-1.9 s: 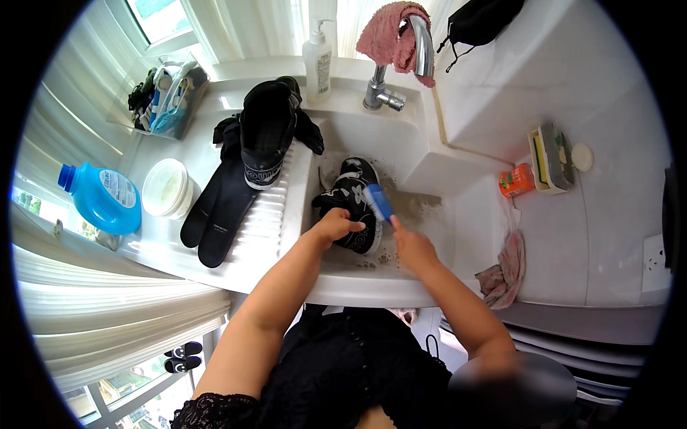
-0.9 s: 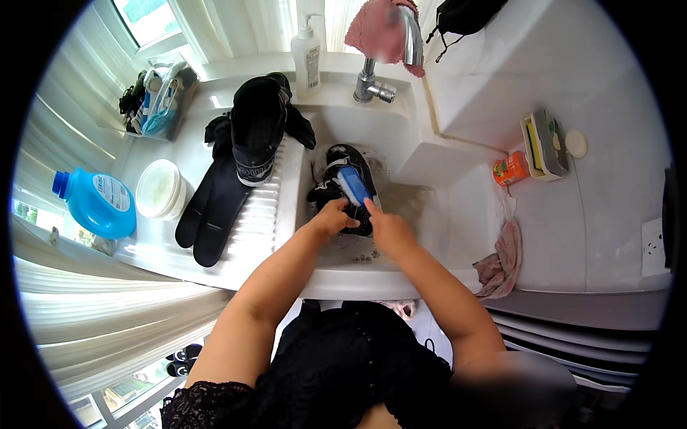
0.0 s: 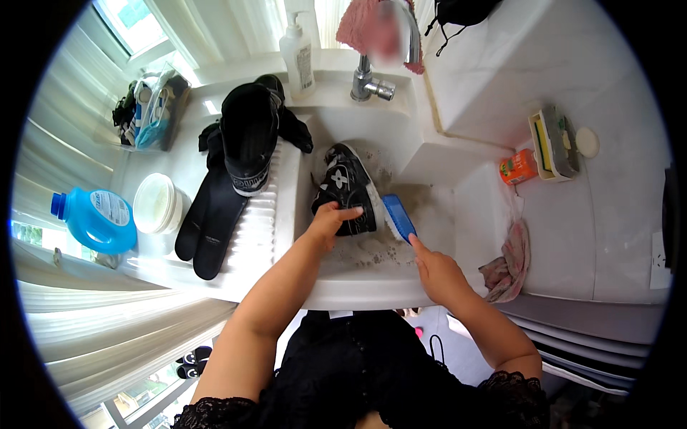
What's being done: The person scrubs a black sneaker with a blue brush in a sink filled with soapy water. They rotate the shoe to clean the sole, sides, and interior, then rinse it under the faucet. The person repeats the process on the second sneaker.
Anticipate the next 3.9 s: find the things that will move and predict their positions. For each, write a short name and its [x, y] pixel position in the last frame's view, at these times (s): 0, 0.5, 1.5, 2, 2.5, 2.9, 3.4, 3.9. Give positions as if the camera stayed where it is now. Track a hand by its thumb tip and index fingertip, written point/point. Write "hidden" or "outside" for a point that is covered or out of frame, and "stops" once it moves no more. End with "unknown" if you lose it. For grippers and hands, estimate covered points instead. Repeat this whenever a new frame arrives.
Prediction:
black sneaker with white strap: [346, 189] [350, 187] [355, 180] [372, 171] [354, 172] [349, 194] [357, 197] [363, 200]
blue scrub brush: [398, 218] [385, 197] [381, 211] [411, 167] [434, 209] [404, 219] [348, 203] [418, 207]
left hand: [359, 211]/[357, 206] [373, 210]/[366, 205] [358, 178]/[380, 185] [370, 156]/[392, 154] [371, 214]/[364, 206] [357, 243]/[356, 240] [341, 243]/[340, 237] [357, 199]/[351, 203]
right hand: [418, 260]/[413, 236] [406, 245]/[398, 214] [409, 258]/[400, 232] [426, 225]/[427, 195] [444, 237]/[440, 222] [419, 237]/[414, 222] [375, 233]/[364, 217] [426, 232]/[423, 215]

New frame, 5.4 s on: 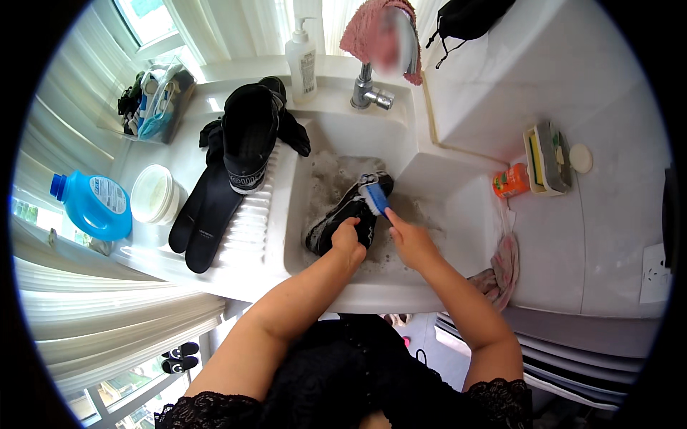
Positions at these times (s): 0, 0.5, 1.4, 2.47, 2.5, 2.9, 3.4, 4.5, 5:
blue scrub brush: [376, 199] [378, 180] [372, 176] [380, 192] [381, 195] [369, 198] [358, 212] [350, 204] [347, 199]
left hand: [356, 218]/[357, 216] [358, 215]/[360, 214] [321, 211]/[334, 209] [345, 218]/[338, 221] [345, 219]/[336, 222] [335, 195]/[344, 202] [341, 208]/[347, 212] [343, 218]/[344, 220] [338, 207]/[349, 205]
right hand: [393, 230]/[387, 210] [399, 211]/[395, 195] [386, 212]/[384, 191] [385, 208]/[385, 193] [387, 208]/[386, 193] [383, 228]/[380, 211] [381, 239]/[376, 220] [354, 230]/[359, 211] [348, 227]/[352, 210]

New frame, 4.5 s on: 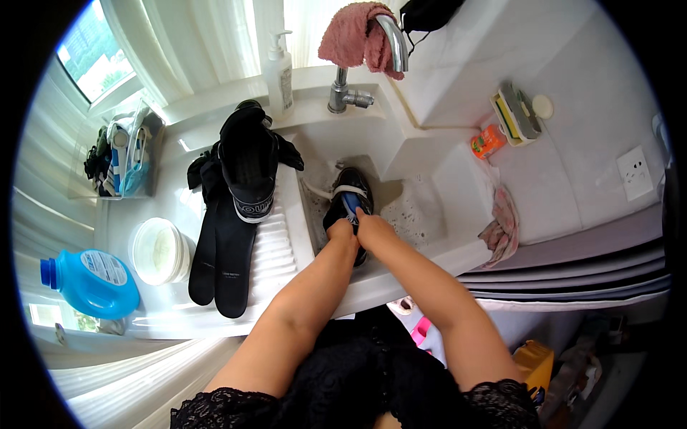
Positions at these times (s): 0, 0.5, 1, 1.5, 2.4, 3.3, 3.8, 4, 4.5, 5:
blue scrub brush: [351, 205] [346, 201] [353, 216] [381, 226] [354, 215] [403, 211] [386, 197] [380, 200] [409, 204] [361, 201]
left hand: [343, 220]/[342, 223] [335, 212]/[344, 208] [347, 214]/[346, 199] [345, 212]/[342, 201] [321, 206]/[324, 201] [341, 220]/[343, 217] [354, 224]/[340, 226] [363, 261]/[347, 250] [358, 232]/[347, 232] [355, 226]/[345, 238]
right hand: [363, 227]/[360, 209] [356, 226]/[353, 210] [373, 236]/[361, 219] [405, 246]/[395, 229] [378, 239]/[369, 221] [414, 227]/[408, 215] [405, 225]/[399, 210] [398, 225]/[387, 208] [418, 223]/[413, 212] [384, 229]/[372, 214]

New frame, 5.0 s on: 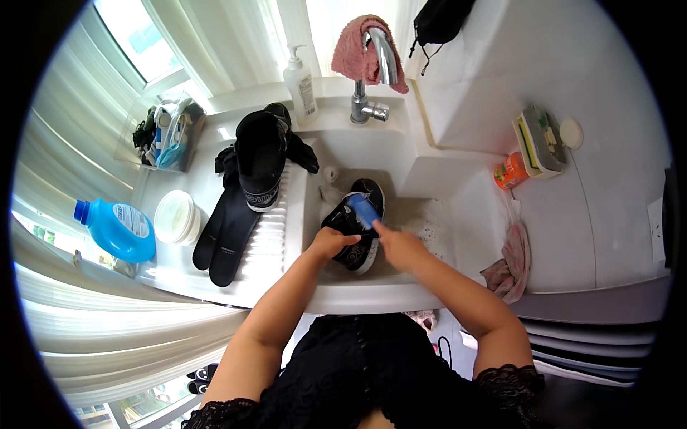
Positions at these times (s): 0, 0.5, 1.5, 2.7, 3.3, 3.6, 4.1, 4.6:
black sneaker with white strap: [356, 224] [354, 224] [361, 212] [355, 210] [352, 209] stops
blue scrub brush: [364, 211] [370, 207] [363, 216] [371, 223] [356, 215] [360, 220] [398, 229] [354, 208]
left hand: [357, 235]/[346, 245] [354, 238]/[345, 245] [365, 233]/[356, 236] [364, 240]/[359, 233] [359, 235]/[355, 229] [360, 239]/[357, 233] [347, 255]/[344, 247] [344, 255]/[346, 251]
right hand: [382, 243]/[374, 226] [388, 235]/[381, 217] [387, 249]/[381, 229] [396, 257]/[389, 237] [383, 250]/[376, 230] [382, 258]/[376, 239] [413, 246]/[409, 232] [375, 230]/[371, 219]

